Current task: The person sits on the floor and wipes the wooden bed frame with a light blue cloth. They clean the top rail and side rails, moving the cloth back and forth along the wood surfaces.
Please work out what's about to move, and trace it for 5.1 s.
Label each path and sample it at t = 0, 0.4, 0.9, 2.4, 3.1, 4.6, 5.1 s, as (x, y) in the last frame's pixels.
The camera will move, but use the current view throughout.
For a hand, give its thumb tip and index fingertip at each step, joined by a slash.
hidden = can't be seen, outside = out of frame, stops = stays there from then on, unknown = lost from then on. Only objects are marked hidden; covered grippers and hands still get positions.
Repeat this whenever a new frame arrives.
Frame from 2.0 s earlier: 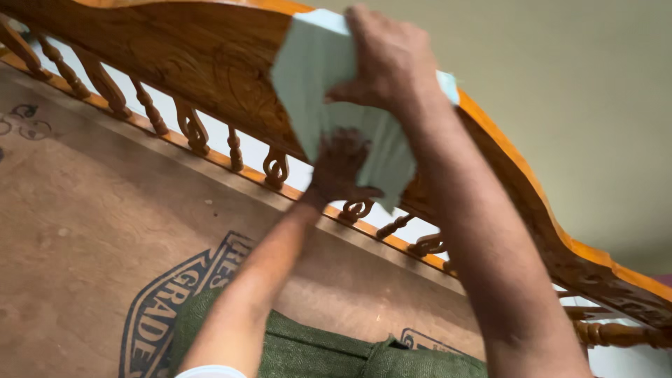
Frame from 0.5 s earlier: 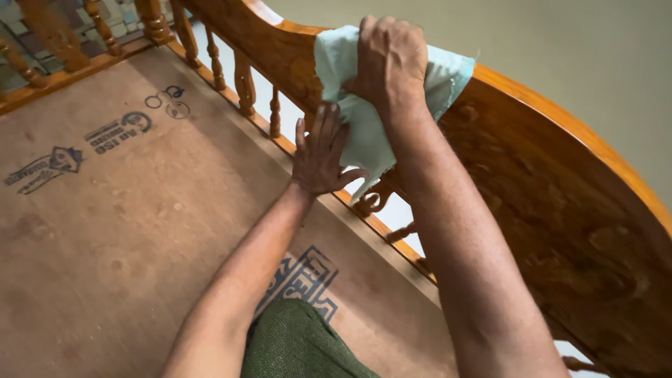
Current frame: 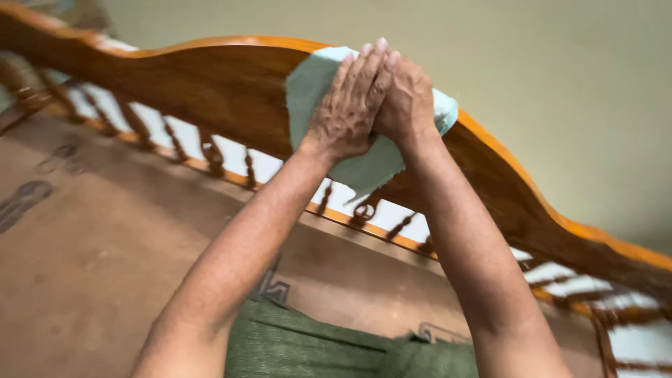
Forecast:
light blue cloth: (357, 118) (436, 166) (549, 240) (614, 276) outside outside outside
left hand: (377, 112)/(390, 53) (471, 174)/(528, 136) (582, 249)/(607, 218) outside outside outside outside
right hand: (361, 87)/(367, 63) (478, 159)/(490, 140) (609, 261)/(632, 239) outside outside outside outside

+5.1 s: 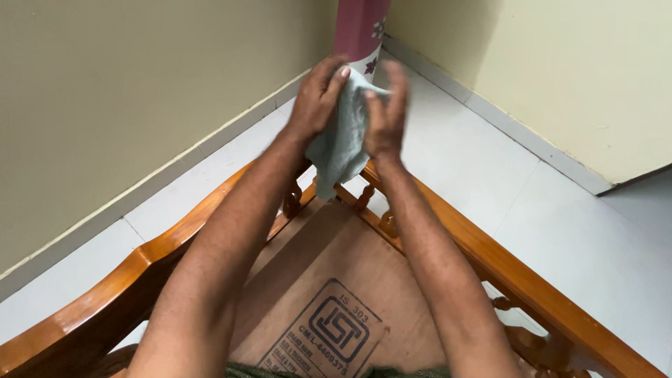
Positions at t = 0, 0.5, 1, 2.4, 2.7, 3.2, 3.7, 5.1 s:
light blue cloth: (341, 128) (328, 133) (362, 172) (398, 191) (385, 198) (379, 178) (397, 197) (498, 248)
left hand: (348, 75)/(343, 57) (366, 64)/(354, 40) (373, 187)/(371, 139) (374, 146)/(369, 124) (370, 157)/(365, 135) (357, 199)/(377, 142) (390, 209)/(420, 176) (492, 265)/(533, 230)
right hand: (372, 89)/(388, 69) (329, 109)/(349, 76) (359, 206)/(389, 141) (386, 184)/(403, 144) (377, 168)/(401, 157) (371, 211)/(402, 157) (417, 228)/(443, 205) (535, 291)/(563, 261)

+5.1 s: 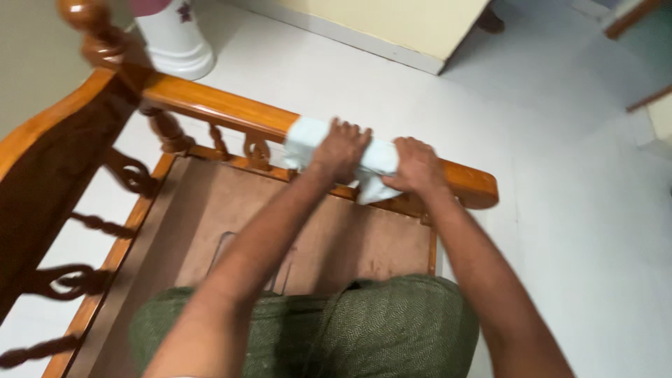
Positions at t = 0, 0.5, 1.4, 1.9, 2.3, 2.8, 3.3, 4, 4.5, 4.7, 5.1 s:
light blue cloth: (346, 155) (402, 162) (420, 173) (414, 164) (417, 169) (417, 178) (411, 163) (418, 161) (414, 167) (416, 166) (406, 172)
left hand: (347, 172)/(367, 128) (409, 169)/(421, 148) (421, 196)/(433, 138) (425, 179)/(427, 143) (424, 184)/(438, 146) (413, 206)/(426, 147) (427, 183)/(425, 142) (421, 186)/(432, 129) (429, 184)/(429, 141) (424, 180)/(425, 162) (421, 185)/(427, 144)
right hand: (385, 179)/(396, 145) (439, 185)/(448, 154) (443, 197)/(471, 155) (441, 194)/(457, 148) (443, 195)/(449, 150) (432, 200)/(469, 162) (433, 188)/(456, 135) (433, 178)/(459, 136) (441, 191)/(457, 149) (442, 197)/(446, 155) (436, 191)/(445, 148)

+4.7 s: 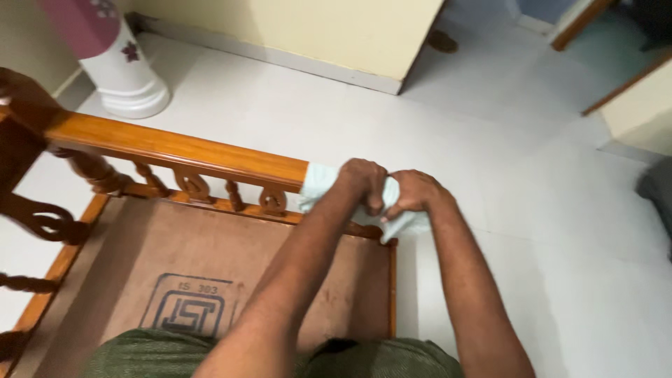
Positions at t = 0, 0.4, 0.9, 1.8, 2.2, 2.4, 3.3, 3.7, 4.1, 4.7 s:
left hand: (367, 210)/(368, 190) (364, 215)/(367, 172) (363, 235)/(365, 175) (372, 200)/(376, 137) (357, 238)/(361, 174) (353, 231)/(360, 167) (358, 198)/(367, 141) (352, 233)/(359, 172) (347, 218)/(356, 153) (362, 208)/(363, 147)
right hand: (388, 226)/(390, 181) (382, 219)/(387, 175) (376, 234)/(398, 188) (381, 207)/(398, 157) (367, 235)/(396, 185) (368, 228)/(393, 176) (376, 198)/(380, 156) (357, 232)/(388, 181) (365, 211)/(382, 157) (367, 203)/(375, 156)

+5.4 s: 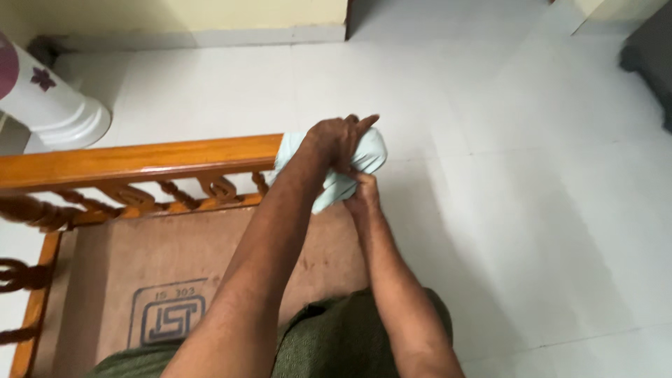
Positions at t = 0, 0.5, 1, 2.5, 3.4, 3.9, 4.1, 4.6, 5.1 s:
light blue cloth: (334, 163) (335, 145) (321, 143) (309, 153) (279, 147) (288, 151) (284, 143) (263, 150) (260, 154)
left hand: (350, 177)/(373, 111) (327, 160)/(337, 111) (316, 164)/(307, 103) (298, 171)/(296, 113) (279, 188)/(272, 118) (280, 171)/(277, 110) (280, 164)/(266, 100) (261, 188)/(233, 118) (235, 172)/(226, 95)
right hand: (349, 169)/(341, 154) (371, 154)/(412, 106) (328, 167)/(327, 109) (326, 172)/(322, 114) (287, 178)/(290, 116) (284, 158)/(291, 111) (282, 153)/(288, 102) (267, 194)/(291, 126) (263, 174)/(272, 111)

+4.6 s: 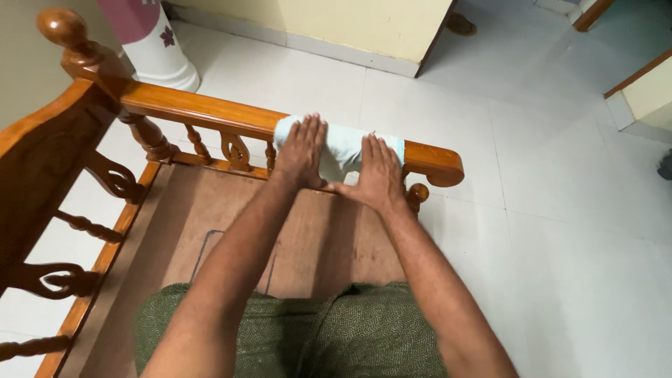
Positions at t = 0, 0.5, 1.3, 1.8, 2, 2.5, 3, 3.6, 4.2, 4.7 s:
light blue cloth: (339, 150) (333, 153) (327, 147) (320, 142) (318, 147) (316, 147) (311, 143) (311, 145) (304, 142) (301, 144)
left hand: (326, 183)/(322, 118) (310, 163)/(319, 98) (298, 174)/(301, 114) (298, 153)/(294, 96) (297, 158)/(301, 98) (302, 168)/(292, 109) (312, 171)/(313, 117) (304, 159)/(319, 108) (300, 170)/(304, 115) (297, 161)/(304, 107)
right hand: (332, 189)/(369, 135) (332, 171)/(350, 120) (325, 191)/(361, 134) (315, 171)/(349, 112) (314, 167)/(341, 109) (309, 170)/(341, 117) (316, 182)/(338, 123) (308, 171)/(329, 112) (294, 188)/(325, 122) (297, 172)/(320, 113)

